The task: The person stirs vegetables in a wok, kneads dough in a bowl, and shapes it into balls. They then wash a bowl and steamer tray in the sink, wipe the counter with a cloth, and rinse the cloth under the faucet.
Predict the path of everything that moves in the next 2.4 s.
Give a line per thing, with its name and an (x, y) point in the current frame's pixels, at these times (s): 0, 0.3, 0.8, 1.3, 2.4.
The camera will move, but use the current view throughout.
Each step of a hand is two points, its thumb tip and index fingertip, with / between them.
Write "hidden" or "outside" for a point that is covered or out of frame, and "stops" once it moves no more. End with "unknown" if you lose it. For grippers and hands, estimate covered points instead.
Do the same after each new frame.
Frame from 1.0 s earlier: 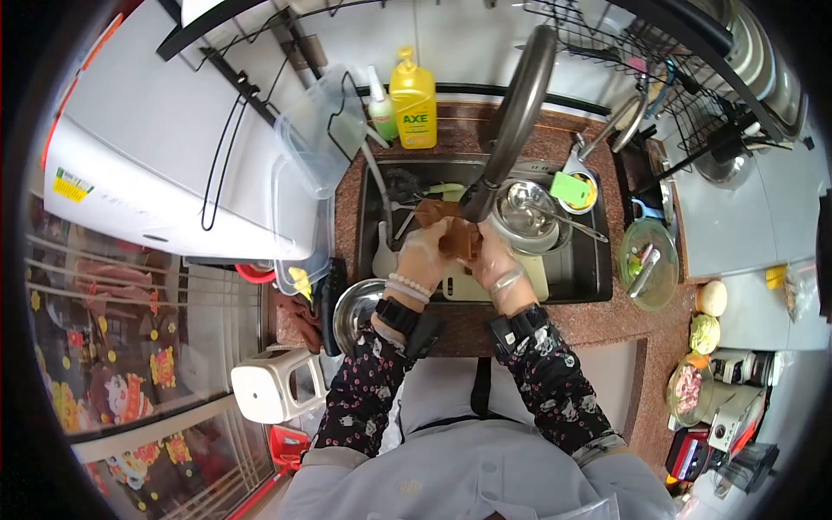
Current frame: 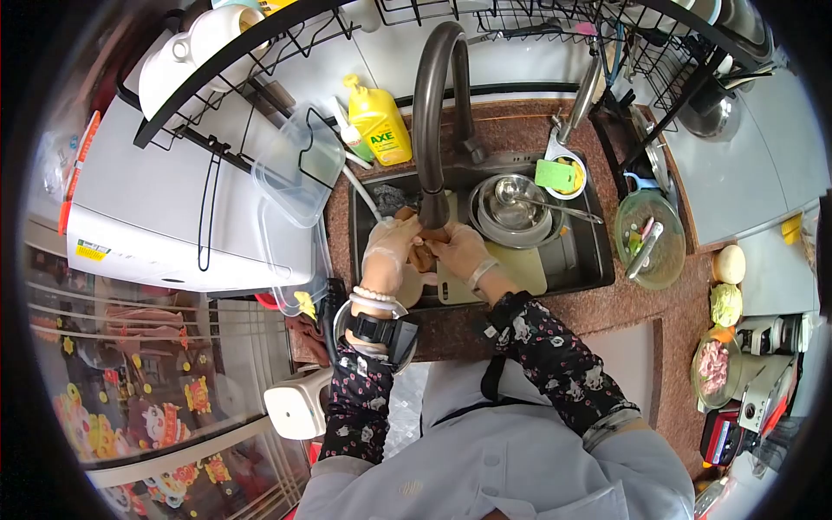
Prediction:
brown cloth: (424, 243) (440, 245) (447, 237) (429, 242) (449, 237)
left hand: (418, 219)/(421, 228) (435, 233)/(426, 220) (436, 237)/(427, 221) (413, 214)/(429, 221) (413, 214)/(444, 212)
right hand: (427, 245)/(428, 232) (443, 232)/(433, 226) (477, 213)/(466, 218) (428, 229)/(427, 212) (469, 197)/(473, 179)

